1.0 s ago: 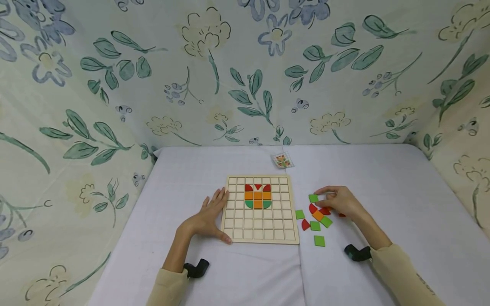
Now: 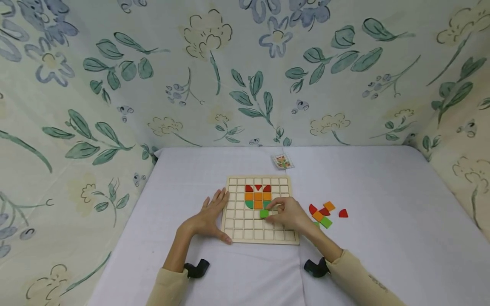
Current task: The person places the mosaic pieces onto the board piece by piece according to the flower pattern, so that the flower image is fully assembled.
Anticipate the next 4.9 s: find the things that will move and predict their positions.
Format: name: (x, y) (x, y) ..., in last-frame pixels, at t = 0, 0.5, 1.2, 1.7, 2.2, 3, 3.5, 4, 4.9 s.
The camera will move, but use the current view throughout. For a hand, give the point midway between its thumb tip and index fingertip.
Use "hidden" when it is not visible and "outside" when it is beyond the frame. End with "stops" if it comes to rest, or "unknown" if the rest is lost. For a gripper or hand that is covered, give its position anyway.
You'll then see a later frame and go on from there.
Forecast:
right hand: (269, 217) (267, 216) (265, 215) (264, 215) (293, 209) (316, 216) (307, 214) stops

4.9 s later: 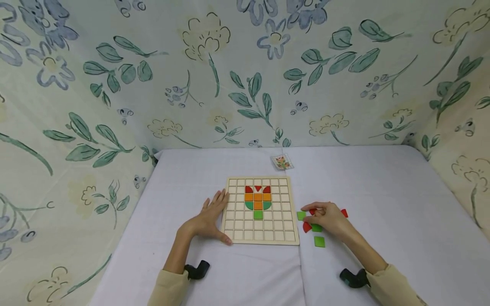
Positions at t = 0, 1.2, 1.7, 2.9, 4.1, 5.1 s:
light green square tile: (302, 216) (300, 211) (300, 210) (297, 206) (261, 224) (258, 224)
right hand: (307, 215) (307, 212) (307, 212) (302, 208) (267, 227) (276, 221)

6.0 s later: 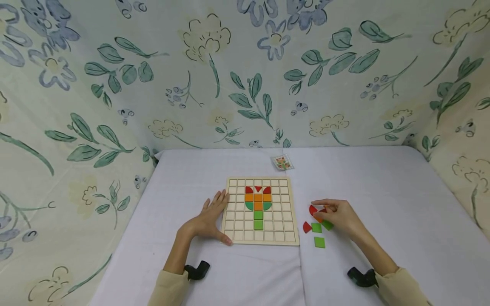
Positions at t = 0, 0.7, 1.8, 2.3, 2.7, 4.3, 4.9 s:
red quarter-circle tile: (312, 210) (310, 208) (309, 205) (309, 206) (309, 205) (269, 217) (268, 217)
right hand: (318, 210) (314, 208) (315, 205) (315, 206) (315, 206) (274, 217) (272, 218)

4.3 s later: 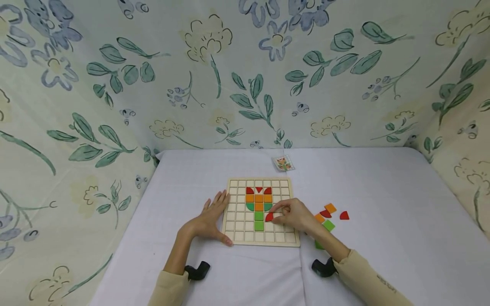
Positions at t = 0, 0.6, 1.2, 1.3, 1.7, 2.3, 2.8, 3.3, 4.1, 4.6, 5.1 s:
light green square tile: (328, 225) (328, 225) (328, 225) (328, 225) (328, 225) (328, 225) (327, 222) (327, 221) (322, 214) (289, 213) (281, 216)
right hand: (274, 218) (273, 219) (274, 218) (278, 216) (309, 212) (330, 220) (333, 224) (334, 223) (328, 215) (295, 215) (286, 218)

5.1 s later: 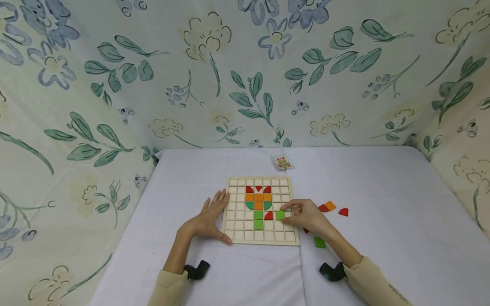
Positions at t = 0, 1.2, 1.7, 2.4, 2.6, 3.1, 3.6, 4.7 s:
right hand: (286, 217) (282, 216) (310, 213) (324, 216) (322, 215) stops

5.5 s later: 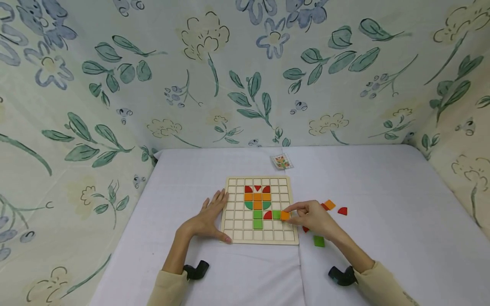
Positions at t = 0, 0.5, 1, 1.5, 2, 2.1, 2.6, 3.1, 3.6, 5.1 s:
orange square tile: (286, 216) (272, 224) (272, 225) stops
red quarter-circle tile: (305, 229) (305, 229) (305, 229) (305, 229) (305, 229) (305, 229) (305, 229) (305, 229) (306, 226) (312, 215)
right hand: (290, 218) (277, 226) (278, 226) (275, 226) (277, 224) (283, 222) (318, 221) (315, 225) (309, 226) (315, 218)

